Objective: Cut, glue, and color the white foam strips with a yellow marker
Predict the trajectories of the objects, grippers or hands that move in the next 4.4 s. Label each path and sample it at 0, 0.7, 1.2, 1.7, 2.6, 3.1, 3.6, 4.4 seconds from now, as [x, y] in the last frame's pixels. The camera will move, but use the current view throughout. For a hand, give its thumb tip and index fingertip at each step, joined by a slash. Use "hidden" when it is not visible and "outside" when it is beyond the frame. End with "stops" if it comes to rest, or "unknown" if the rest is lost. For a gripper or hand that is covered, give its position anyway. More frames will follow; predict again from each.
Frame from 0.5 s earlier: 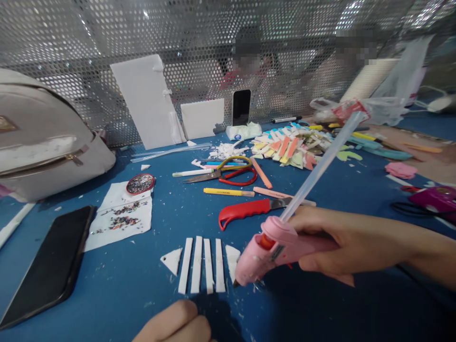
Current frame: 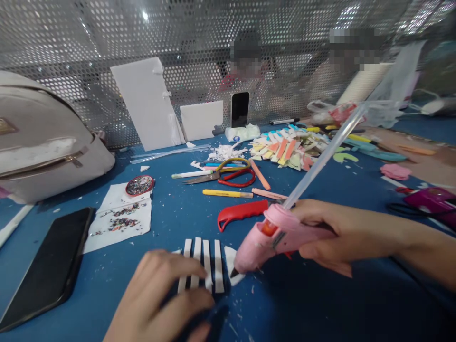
pink hot glue gun: [278, 237] [337, 170] [338, 175] stops
left hand: [205, 301]/[211, 299] [174, 267]/[196, 267] [173, 268]/[192, 259] [190, 289]/[186, 232] [196, 292]/[188, 224] [192, 297]/[188, 227] [192, 295]/[186, 230] [192, 310]/[187, 226]
right hand: [287, 253]/[280, 249] [339, 173]/[340, 199] [350, 191]/[340, 186] unknown

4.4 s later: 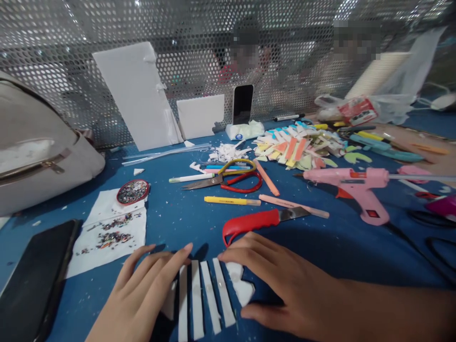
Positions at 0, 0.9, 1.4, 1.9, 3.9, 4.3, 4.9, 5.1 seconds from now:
yellow marker: [232, 200] [232, 200] [232, 200] [232, 200] [232, 200] [223, 200] [171, 264] [140, 319]
right hand: [244, 312]/[219, 265] [242, 313]/[219, 264] [243, 307]/[218, 265] [241, 321]/[218, 269] [242, 220]/[230, 214] [232, 201]/[235, 202] [158, 272]/[174, 266] [109, 294]/[169, 303]

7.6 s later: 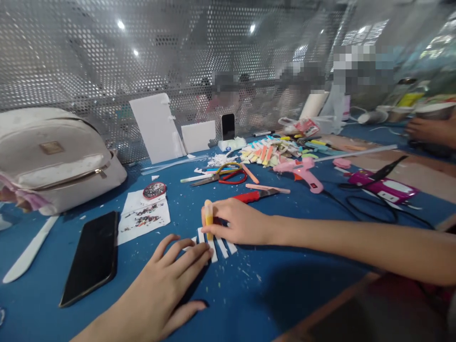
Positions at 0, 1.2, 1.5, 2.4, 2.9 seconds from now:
yellow marker: [209, 221] [205, 223] [205, 205] [213, 198] [213, 198]
left hand: [208, 304]/[217, 254] [207, 302]/[215, 251] [207, 303]/[216, 252] [215, 303]/[216, 252] [219, 302]/[219, 252]
right hand: [201, 230]/[209, 232] [197, 227]/[205, 230] [195, 212]/[207, 217] [237, 168]/[231, 169] [235, 167]/[230, 169]

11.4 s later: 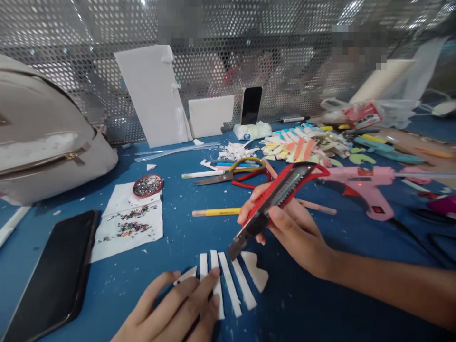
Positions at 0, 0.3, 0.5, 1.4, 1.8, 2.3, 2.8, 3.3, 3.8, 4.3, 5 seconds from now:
yellow marker: [218, 212] [218, 212] [218, 212] [228, 248] [233, 259] [235, 265] [230, 273] [269, 240] [255, 260] [255, 257] [260, 269]
red utility knife: [279, 195] [278, 224] [289, 240] [327, 257] [375, 279] stops
right hand: [271, 206]/[254, 201] [278, 245]/[282, 242] [295, 249]/[303, 242] [221, 249]/[228, 249] [222, 272]/[246, 278] [224, 280]/[262, 285] [222, 286]/[256, 290] [255, 263]/[266, 274] [248, 278]/[258, 289] [248, 274]/[260, 286] [254, 293]/[278, 308]

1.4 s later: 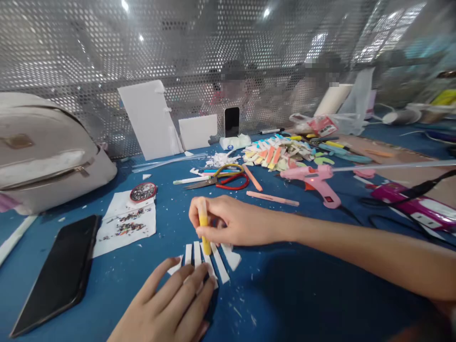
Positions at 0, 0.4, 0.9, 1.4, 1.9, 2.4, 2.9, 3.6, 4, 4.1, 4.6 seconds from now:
yellow marker: [204, 227] [205, 231] [205, 232] [202, 239] [223, 209] [222, 233] [223, 231] [223, 235] [223, 239] [225, 233] [222, 239]
red utility knife: [270, 225] [279, 224] stops
left hand: [211, 309]/[214, 280] [201, 299]/[214, 278] [208, 313]/[215, 281] [209, 312]/[215, 281] [214, 309]/[226, 280] [230, 331]/[232, 281] outside/[231, 281] [228, 341]/[232, 283] [229, 341]/[233, 283] outside/[232, 283] [228, 337]/[232, 284]
right hand: [198, 227]/[202, 225] [196, 239]/[211, 239] [196, 241]/[218, 238] [196, 247]/[215, 242] [209, 219]/[216, 226] [215, 242]/[221, 249] [215, 239]/[223, 247] [215, 247]/[230, 254] [214, 245]/[232, 249] stops

